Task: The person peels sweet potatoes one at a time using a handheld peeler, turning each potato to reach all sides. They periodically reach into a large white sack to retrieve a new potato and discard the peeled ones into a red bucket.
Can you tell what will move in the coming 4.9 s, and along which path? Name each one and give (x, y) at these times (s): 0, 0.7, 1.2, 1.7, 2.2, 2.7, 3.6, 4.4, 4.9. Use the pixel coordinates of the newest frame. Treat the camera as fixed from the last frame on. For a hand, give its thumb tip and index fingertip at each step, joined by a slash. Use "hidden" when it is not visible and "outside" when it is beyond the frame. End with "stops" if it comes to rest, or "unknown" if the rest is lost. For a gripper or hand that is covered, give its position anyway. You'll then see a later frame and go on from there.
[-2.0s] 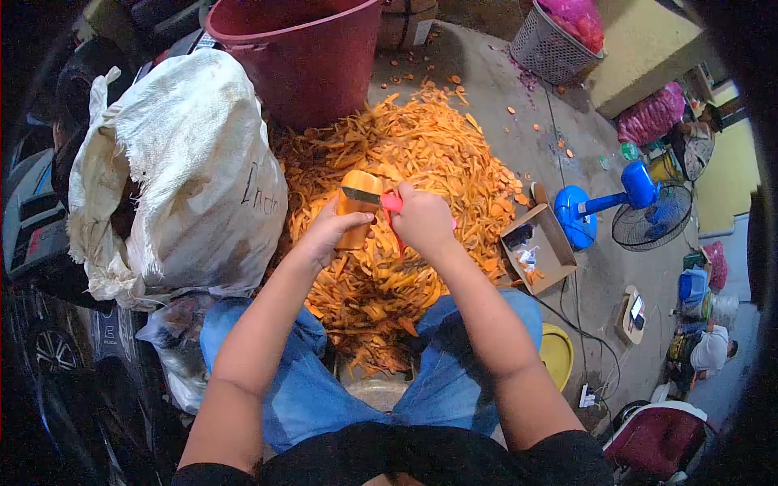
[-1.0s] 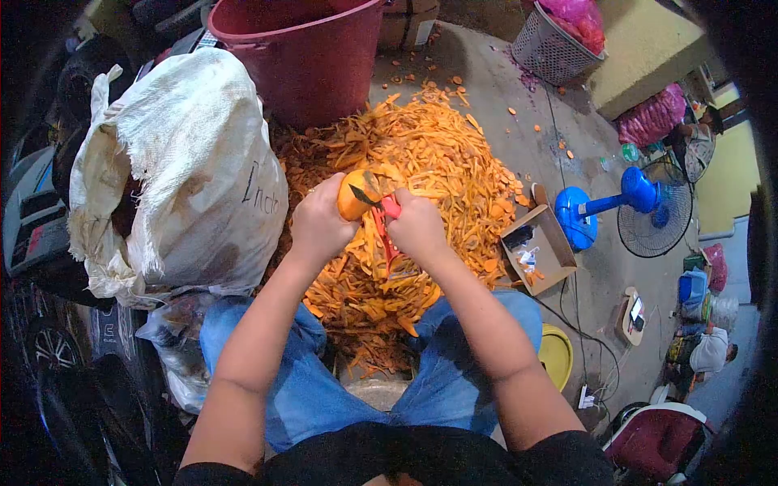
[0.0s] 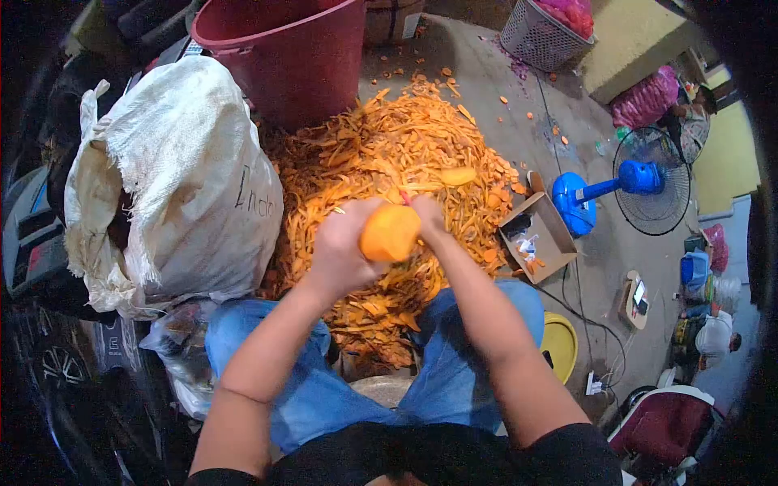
peeled orange sweet potato: (390, 232) (362, 200) (354, 195) (337, 249) (331, 2) hidden hidden hidden hidden
long tapered sweet potato: hidden hidden hidden hidden hidden hidden hidden (373, 172) (348, 176)
red-handled knife: (405, 198) (419, 151) (432, 153) (493, 127) (500, 129) (487, 129) (481, 129) (464, 144) (398, 182)
red-orange plastic peeler: (389, 217) (393, 197) (414, 183) (461, 172) (467, 175) (455, 176) (449, 176) (434, 189) (404, 218)
left hand: (392, 248)/(389, 209) (372, 229)/(356, 193) (369, 210)/(355, 184) (326, 270)/(313, 263) (121, 115)/(117, 121) (166, 223)/(166, 204) (170, 207)/(168, 194) (393, 187)/(364, 150) (367, 204)/(354, 163)
right hand: (399, 213)/(407, 214) (398, 161)/(392, 166) (419, 156)/(423, 165) (465, 132)/(454, 135) (473, 136)/(460, 136) (459, 137)/(452, 139) (454, 140)/(446, 144) (441, 153)/(434, 159) (404, 193)/(413, 188)

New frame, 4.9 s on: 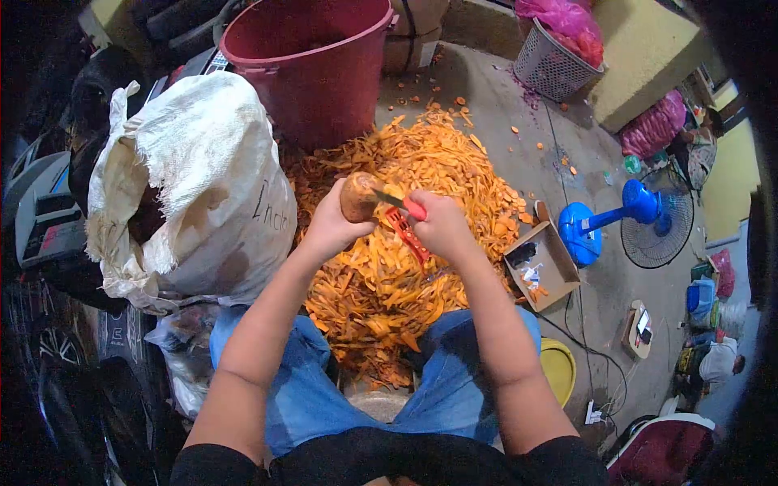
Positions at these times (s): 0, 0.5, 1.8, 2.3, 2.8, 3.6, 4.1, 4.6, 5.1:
long tapered sweet potato: (359, 197) (366, 202) (380, 222) (390, 237) (396, 220) (383, 241) (406, 270) (386, 253) (386, 246)
red-handled knife: (405, 205) (392, 214) hidden (407, 199) (437, 176) (440, 175) (499, 178) (434, 179) (493, 167)
red-orange plastic peeler: (408, 238) (404, 246) (406, 262) (396, 270) (416, 227) (402, 216) (469, 188) (396, 222) (452, 189)
left hand: (374, 223)/(365, 186) (375, 230)/(370, 200) (395, 247)/(393, 203) (402, 252)/(401, 206) (398, 231)/(395, 210) (381, 216)/(402, 221) (402, 245)/(418, 263) (381, 219)/(401, 223) (379, 221)/(398, 233)
right hand: (409, 215)/(418, 212) (403, 222)/(408, 216) (394, 232)/(401, 234) (385, 215)/(374, 218) (417, 185)/(410, 195) (420, 178)/(412, 195) (488, 167)/(481, 179) (415, 184)/(407, 201) (471, 167)/(461, 182)

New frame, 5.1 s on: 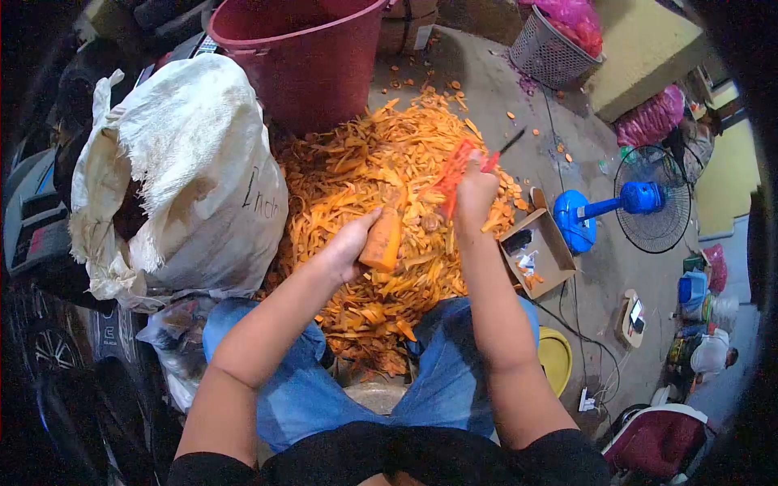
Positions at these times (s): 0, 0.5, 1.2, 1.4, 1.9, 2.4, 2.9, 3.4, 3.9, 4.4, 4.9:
long tapered sweet potato: (384, 236) (388, 247) (380, 244) (385, 251) (381, 247) (381, 238) (393, 249) (391, 248) (383, 249) (383, 252) (397, 253)
red-handled knife: (497, 154) (430, 167) (429, 165) (437, 170) (428, 164) (475, 151) (505, 158) (480, 163) (425, 175) (428, 169) (492, 154)
red-orange plastic peeler: (453, 176) (393, 210) (390, 208) (406, 193) (386, 207) (424, 181) (467, 173) (448, 174) (388, 208) (389, 207) (456, 171)
left hand: (377, 209)/(397, 221) (383, 210)/(401, 216) (376, 203)/(397, 212) (381, 213)/(400, 222) (374, 204)/(395, 216) (380, 208)/(397, 221) (397, 220)/(413, 236) (389, 216)/(407, 231) (377, 206)/(396, 213) (380, 208)/(400, 219) (394, 225)/(412, 234)
right hand: (474, 154)/(463, 168) (409, 174)/(406, 185) (408, 167)/(402, 178) (429, 162)/(424, 171) (408, 170)/(403, 182) (448, 151)/(438, 163) (487, 156)/(479, 170) (471, 152)/(461, 162) (408, 173)/(408, 184) (416, 165)/(411, 180) (479, 151)/(471, 165)

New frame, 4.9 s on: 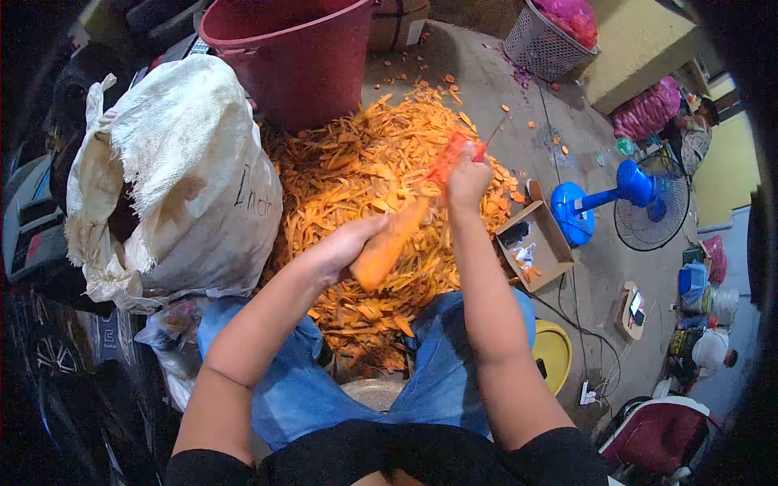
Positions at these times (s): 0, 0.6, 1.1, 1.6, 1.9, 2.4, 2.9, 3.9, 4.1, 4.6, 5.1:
long tapered sweet potato: (388, 247) (369, 242) (374, 234) (383, 244) (374, 254) (371, 248) (371, 236) (371, 238) (360, 229) (367, 240) (394, 269)
red-handled knife: (484, 145) (420, 160) (477, 144) (501, 146) (417, 166) (403, 174) (485, 143) (499, 147) (466, 143) (422, 159) (484, 154)
red-orange plastic peeler: (447, 163) (375, 201) (426, 171) (460, 164) (384, 196) (371, 209) (434, 170) (451, 165) (423, 173) (377, 200) (455, 164)
left hand: (384, 219)/(404, 228) (363, 199)/(383, 207) (371, 205)/(390, 220) (379, 214)/(397, 229) (367, 206)/(389, 217) (365, 201)/(384, 207) (367, 204)/(387, 218) (368, 210)/(386, 224) (354, 198)/(375, 207) (357, 196)/(381, 203) (394, 235)/(409, 252)
right hand: (470, 142)/(463, 157) (401, 160)/(394, 176) (453, 141)/(439, 158) (478, 145)/(470, 158) (403, 160)/(405, 171) (386, 169)/(390, 183) (459, 140)/(445, 155) (476, 142)/(464, 149) (447, 141)/(442, 154) (399, 158)/(394, 177) (478, 143)/(470, 162)

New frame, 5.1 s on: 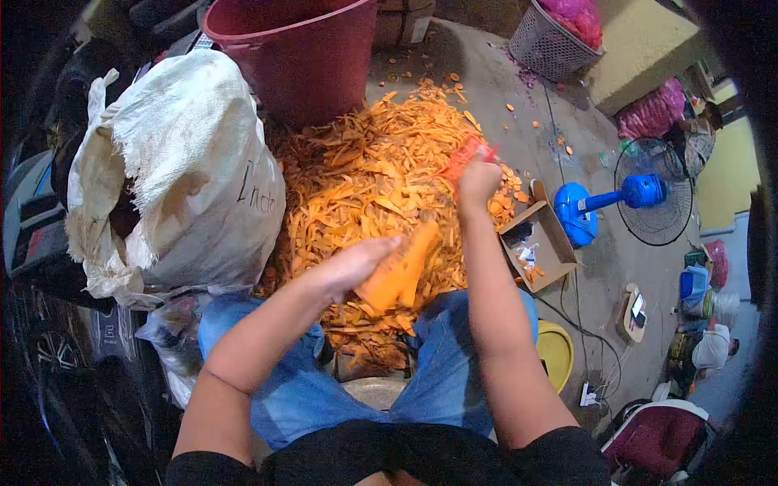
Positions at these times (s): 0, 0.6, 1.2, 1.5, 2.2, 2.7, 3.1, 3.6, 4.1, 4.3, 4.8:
long tapered sweet potato: (399, 267) (372, 237) (384, 247) (384, 243) (381, 245) (371, 229) (368, 225) (374, 245) (376, 246) (394, 251) (377, 242)
red-handled knife: (490, 153) (438, 157) (448, 158) (494, 153) (435, 162) (492, 142) (504, 145) (431, 162) (416, 172) (490, 147) (427, 158)
red-orange plastic peeler: (461, 163) (389, 195) (412, 176) (455, 167) (398, 186) (443, 161) (453, 166) (391, 193) (380, 206) (456, 156) (391, 185)
left hand: (399, 234)/(413, 251) (362, 196)/(387, 202) (378, 210)/(398, 226) (381, 213)/(405, 225) (376, 209)/(396, 224) (366, 204)/(391, 219) (360, 189)/(381, 202) (372, 210)/(394, 222) (365, 199)/(388, 209) (394, 222)/(407, 239) (377, 204)/(396, 218)
right hand: (484, 142)/(476, 161) (414, 157)/(405, 172) (440, 147)/(434, 161) (475, 151)/(467, 163) (427, 153)/(420, 168) (467, 140)/(455, 155) (481, 138)/(470, 155) (413, 159)/(411, 172) (402, 166)/(403, 183) (481, 137)/(474, 149) (419, 148)/(419, 168)

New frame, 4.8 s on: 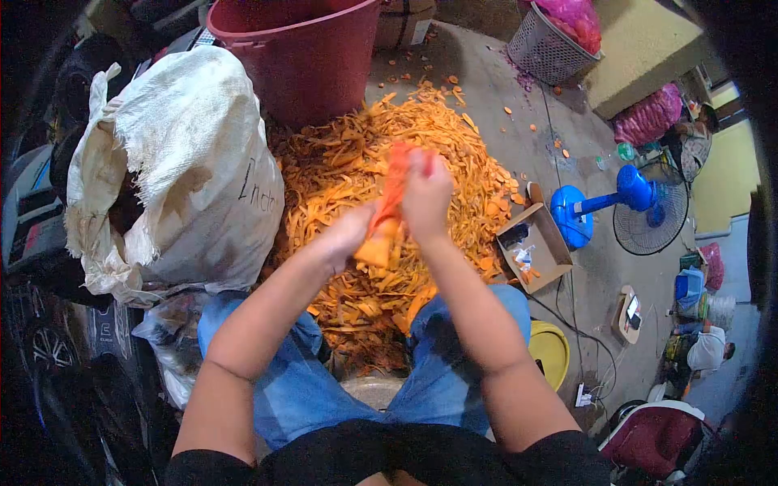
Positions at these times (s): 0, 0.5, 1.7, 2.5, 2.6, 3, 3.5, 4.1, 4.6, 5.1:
long tapered sweet potato: (379, 241) (375, 223) (383, 244) (367, 210) (368, 208) (378, 235) (384, 231) (370, 208) (372, 221) (382, 228)
red-handled knife: (429, 159) (467, 145) (444, 154) (475, 140) (454, 144) (421, 160) (505, 142) (462, 139) (430, 150) (428, 148)
red-orange plastic peeler: (394, 185) (413, 180) (407, 176) (426, 169) (403, 179) (383, 197) (458, 157) (411, 171) (385, 187) (394, 182)
left hand: (380, 203)/(398, 217) (369, 200)/(389, 210) (379, 216)/(396, 224) (358, 186)/(381, 198) (358, 186)/(381, 195) (369, 193)/(391, 200) (378, 204)/(395, 216) (364, 185)/(385, 193) (362, 186)/(384, 190) (375, 192)/(396, 199)
right hand: (422, 149)/(422, 168) (442, 143)/(434, 163) (430, 146)/(431, 160) (451, 137)/(443, 157) (429, 142)/(420, 163) (405, 157)/(405, 175) (484, 134)/(468, 147) (442, 137)/(431, 157) (410, 149)/(402, 163) (418, 152)/(419, 164)

